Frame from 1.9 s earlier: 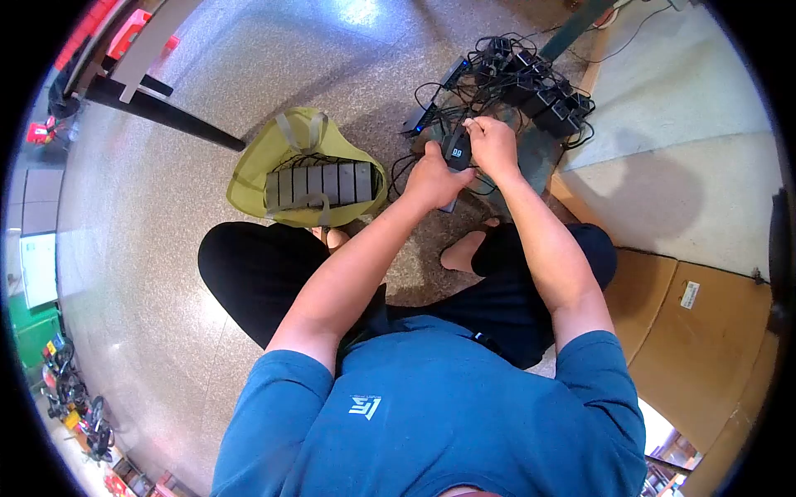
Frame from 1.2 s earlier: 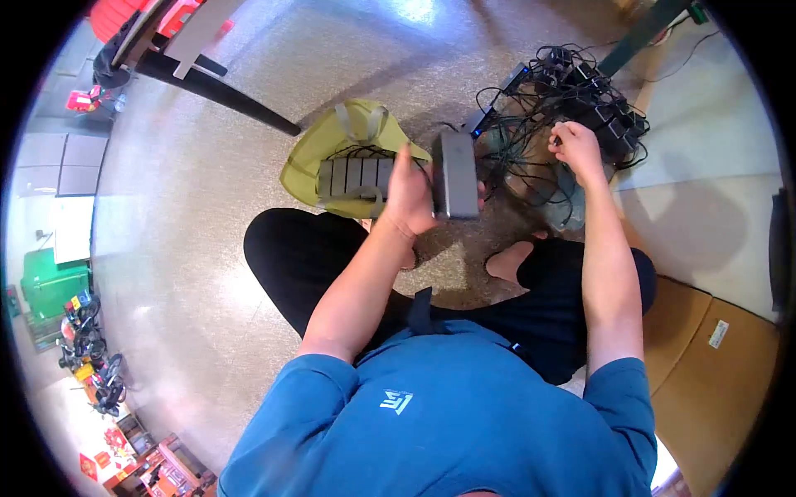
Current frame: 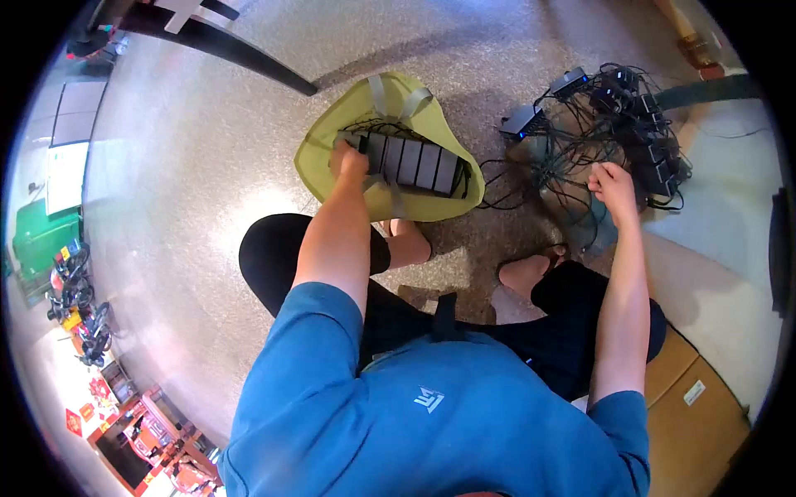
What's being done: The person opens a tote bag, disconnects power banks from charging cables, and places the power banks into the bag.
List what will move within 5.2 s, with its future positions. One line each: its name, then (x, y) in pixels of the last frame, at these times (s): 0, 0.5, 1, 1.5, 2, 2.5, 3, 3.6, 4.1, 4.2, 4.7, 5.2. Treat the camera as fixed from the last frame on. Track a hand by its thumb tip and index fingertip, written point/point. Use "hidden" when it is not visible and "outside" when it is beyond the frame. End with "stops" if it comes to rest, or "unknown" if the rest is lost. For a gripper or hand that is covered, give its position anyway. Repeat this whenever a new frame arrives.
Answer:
gray and black power bank: (354, 145) (338, 137) (334, 149) stops
gray and black power bank: hidden hidden hidden hidden (652, 179) (652, 179) (649, 178) (642, 161) (604, 201) (593, 207) (579, 202) (583, 189)
black charging cable: (593, 178) (581, 168) (579, 174) (585, 184) (606, 211) hidden hidden hidden hidden hidden hidden hidden
black charging cable: hidden hidden hidden hidden hidden hidden hidden hidden (650, 194) (645, 195) (638, 197) (628, 186)
left hand: (364, 157)/(344, 143) (350, 146)/(330, 138) (361, 145)/(354, 149) (391, 134)/(386, 138) (401, 130)/(388, 138) (471, 167)/(457, 168) (501, 223)/(493, 219) (504, 240)/(499, 235) (570, 245)/(564, 229) (590, 237)/(582, 212) (618, 228)/(598, 199) (619, 230)/(592, 198)
right hand: (594, 164)/(591, 174) (580, 162)/(581, 169) (581, 176)/(586, 176) (584, 187)/(587, 188) (605, 222)/(610, 212) (680, 192)/(681, 185) (671, 190)/(671, 189) (656, 180)/(670, 175) (643, 213)/(646, 203) (636, 221)/(635, 208) (631, 208)/(620, 197) (639, 178)/(627, 187)

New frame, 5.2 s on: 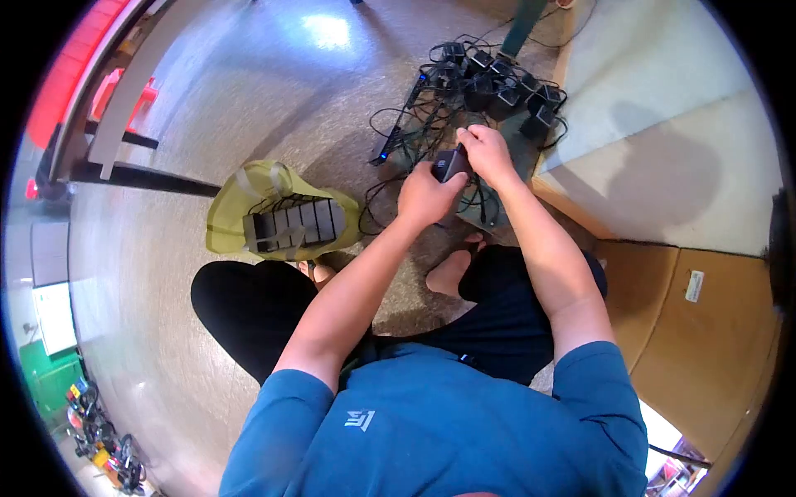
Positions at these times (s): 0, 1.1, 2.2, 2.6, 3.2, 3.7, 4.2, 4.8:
gray and black power bank: (449, 169) (263, 222) (208, 241) (201, 247) (245, 236) (271, 224) (259, 224) (259, 221)
black charging cable: (461, 139) (507, 127) (505, 129) (503, 127) (509, 130) (510, 133) (500, 127) (502, 129)
left hand: (464, 180)/(433, 170) (264, 240)/(250, 203) (211, 249)/(226, 224) (206, 255)/(221, 231) (256, 231)/(250, 206) (282, 231)/(262, 213) (271, 222)/(248, 209) (273, 230)/(242, 228)
right hand: (466, 125)/(465, 140) (503, 119)/(520, 133) (500, 119)/(516, 130) (498, 117)/(514, 128) (504, 119)/(519, 131) (507, 126)/(521, 135) (498, 119)/(512, 127) (499, 121)/(513, 128)

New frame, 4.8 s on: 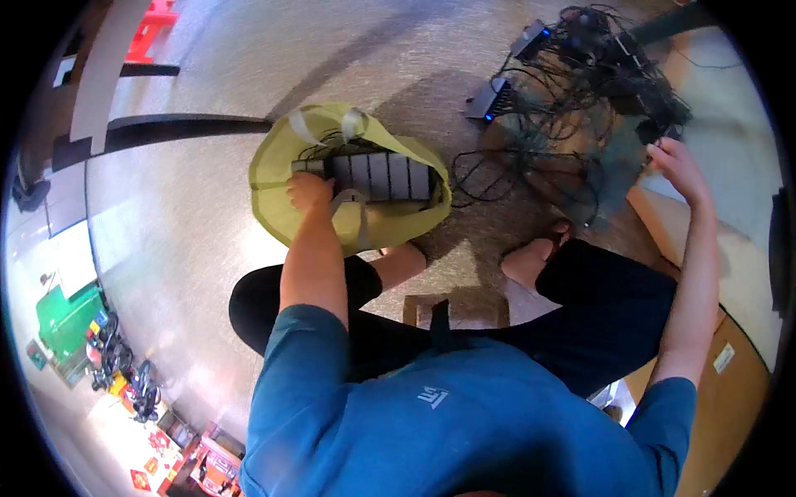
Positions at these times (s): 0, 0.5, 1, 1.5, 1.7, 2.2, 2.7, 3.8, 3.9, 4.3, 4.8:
gray and black power bank: hidden (646, 110) (640, 102) (640, 141) (636, 176) (610, 216) (626, 208) (282, 223) (257, 236) (293, 251) (355, 183)
black charging cable: hidden hidden hidden (660, 118) (671, 146) (650, 182) (645, 151) (653, 151) (650, 147) (643, 145) (649, 153)
left hand: (332, 182)/(292, 178) (337, 136)/(305, 131) (394, 189)/(386, 154) (517, 241)/(524, 209) (572, 244)/(569, 206) (627, 230)/(604, 196) (639, 232)/(606, 198) (271, 218)/(285, 201) (245, 234)/(266, 209) (292, 237)/(303, 222) (370, 176)/(352, 167)
right hand: (650, 147)/(660, 162) (649, 168)/(647, 163) (646, 110)/(663, 101) (646, 135)/(658, 139) (653, 164)/(660, 170) (652, 183)/(643, 184) (650, 156)/(646, 158) (655, 143)/(659, 156) (652, 140)/(657, 153) (645, 136)/(651, 146) (648, 148)/(653, 157)

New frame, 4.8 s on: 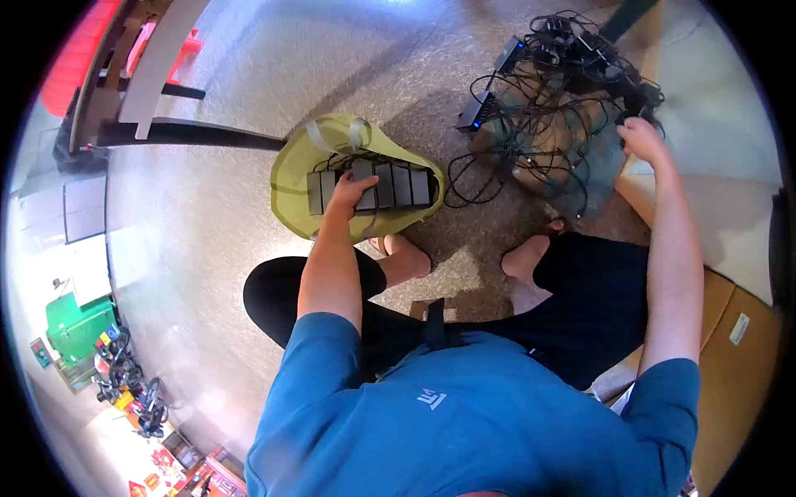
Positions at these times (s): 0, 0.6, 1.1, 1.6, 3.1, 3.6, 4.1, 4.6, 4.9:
gray and black power bank: (363, 184) (356, 182) (342, 179) (340, 194) stops
gray and black power bank: hidden hidden hidden hidden (601, 161) (557, 198) (551, 234) (331, 234) (325, 205)
black charging cable: hidden hidden hidden hidden (621, 128) (579, 150) (625, 134) (616, 132) (643, 140)
left hand: (375, 176)/(361, 172) (367, 189)/(347, 174) (355, 184)/(336, 186) (394, 179)/(387, 185) (453, 179)/(437, 183) (573, 191)/(543, 189) (572, 230)/(540, 228) (334, 257)/(334, 202) (328, 199)/(325, 194)
right hand: (618, 127)/(625, 136) (612, 122)/(622, 132) (619, 123)/(628, 133) (623, 127)/(631, 135) (616, 150)/(623, 139) (579, 141)/(571, 156) (628, 113)/(622, 132) (613, 124)/(623, 141) (641, 130)/(646, 148)

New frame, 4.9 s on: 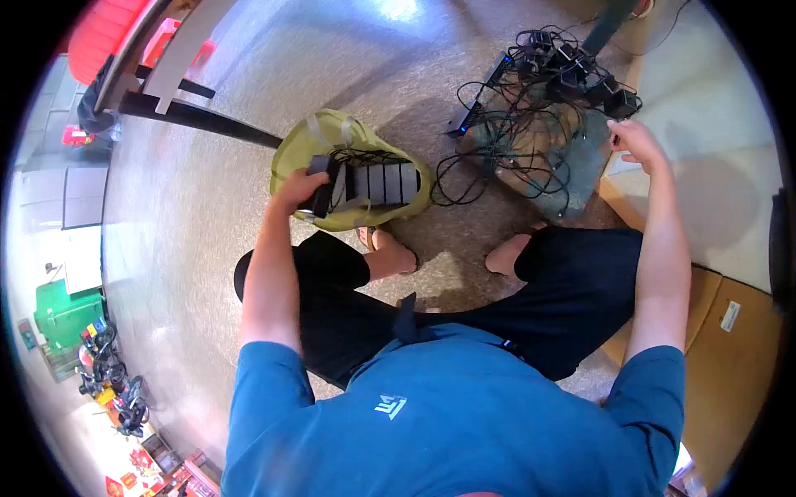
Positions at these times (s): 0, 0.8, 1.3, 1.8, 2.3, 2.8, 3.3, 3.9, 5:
gray and black power bank: (323, 186) (364, 181) (353, 175) (345, 184) stops
gray and black power bank: (622, 106) (622, 106) (622, 106) (622, 106) (622, 106) (607, 108) (572, 147) (559, 151) (556, 144)
black charging cable: hidden hidden hidden hidden hidden (620, 90) (586, 115) (574, 109) (567, 102)
left hand: (327, 179)/(324, 177) (375, 182)/(354, 181) (361, 174)/(348, 169) (385, 160)/(391, 157) (367, 153)/(375, 151) (356, 150)/(355, 145) (584, 152)/(567, 137) (569, 128)/(580, 142) (577, 147)/(557, 148)
right hand: (608, 121)/(614, 139) (597, 121)/(607, 135) (600, 124)/(611, 138) (599, 131)/(608, 144) (606, 108)/(624, 111) (607, 100)/(624, 106) (583, 122)/(595, 141) (573, 97)/(580, 121) (565, 98)/(561, 107)

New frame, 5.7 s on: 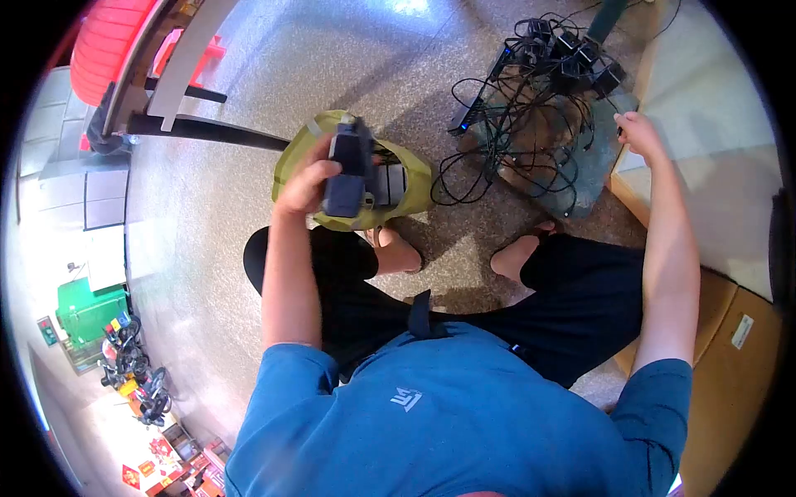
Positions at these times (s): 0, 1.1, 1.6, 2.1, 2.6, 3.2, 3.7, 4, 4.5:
gray and black power bank: (347, 170) (371, 169) (365, 174) (368, 175) (367, 178) stops
gray and black power bank: (607, 81) (607, 81) (607, 81) (607, 81) (607, 78) (578, 139) (528, 152) (523, 159) (519, 215)
black charging cable: (618, 124) (613, 137) (613, 135) (602, 135) hidden hidden hidden hidden hidden
black charging cable: hidden hidden hidden hidden hidden (591, 102) (552, 106) (532, 116) (597, 88)
left hand: (340, 165)/(358, 137) (395, 177)/(374, 166) (384, 175)/(367, 158) (383, 177)/(365, 160) (384, 175)/(367, 159) (423, 124)/(418, 111) (541, 164)/(512, 147) (536, 167)/(509, 160) (526, 214)/(510, 203)
right hand: (615, 114)/(621, 130) (608, 130)/(619, 141) (609, 129)/(619, 140) (599, 133)/(609, 129) (607, 82)/(624, 65) (586, 125)/(590, 126) (547, 109)/(547, 108) (531, 109)/(531, 122) (604, 74)/(596, 87)

